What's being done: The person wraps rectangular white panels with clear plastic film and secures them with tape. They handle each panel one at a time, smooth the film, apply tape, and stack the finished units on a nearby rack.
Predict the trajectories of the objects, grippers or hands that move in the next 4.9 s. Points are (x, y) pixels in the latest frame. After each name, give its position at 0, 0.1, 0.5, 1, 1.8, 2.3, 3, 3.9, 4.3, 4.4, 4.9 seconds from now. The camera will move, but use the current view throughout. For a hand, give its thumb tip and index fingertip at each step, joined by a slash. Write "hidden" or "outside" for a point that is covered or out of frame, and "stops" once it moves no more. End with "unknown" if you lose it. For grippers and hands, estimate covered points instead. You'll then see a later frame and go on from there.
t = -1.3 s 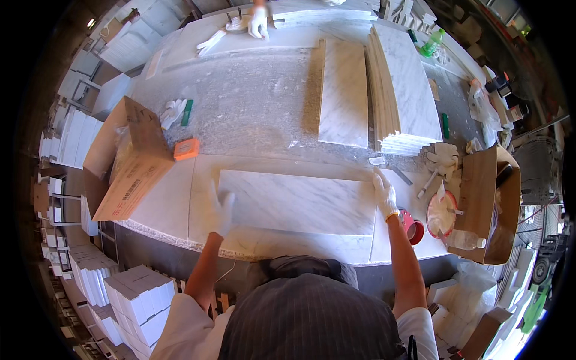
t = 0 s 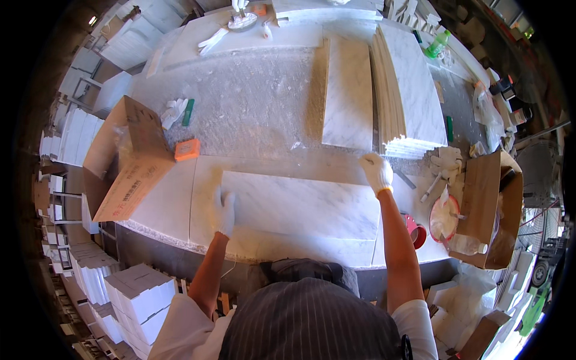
white rectangular marble panel: (414, 85) (414, 85) (414, 85) (414, 85) (414, 85) (414, 85) (414, 85) (413, 82) (409, 82) (410, 82) (391, 89)
left hand: (231, 195)/(220, 187) (233, 194)/(223, 187) (231, 199)/(216, 186) (225, 185)/(226, 175) (263, 192)/(263, 178) (355, 246)/(371, 233) (343, 216)/(352, 206) (433, 147)/(435, 143) (433, 144)/(437, 143) (431, 144)/(435, 144) (393, 75)/(379, 61)
right hand: (361, 162)/(367, 157) (372, 159)/(373, 152) (391, 208)/(390, 199) (394, 216)/(386, 214) (377, 238)/(377, 234) (385, 239)/(389, 229) (357, 215)/(369, 197) (355, 217)/(368, 198) (355, 216)/(366, 197) (355, 215)/(366, 197) (350, 213)/(359, 194)

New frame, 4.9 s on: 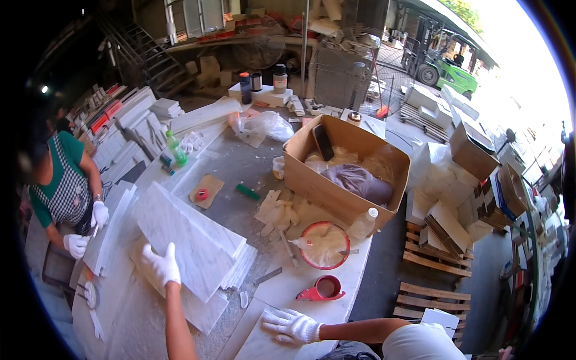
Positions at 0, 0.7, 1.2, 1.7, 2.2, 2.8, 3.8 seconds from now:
white rectangular marble panel: (189, 238) (184, 255) (180, 339) (243, 353) (251, 359) outside outside
left hand: (171, 244)/(157, 244) (166, 258)/(172, 255) outside outside outside (245, 348)/(228, 342) outside
right hand: (277, 337)/(264, 323) (280, 333)/(267, 321) (282, 325)/(270, 315) (283, 314)/(275, 305) (287, 311)/(277, 306) (284, 312)/(278, 303) (288, 312)/(279, 298)

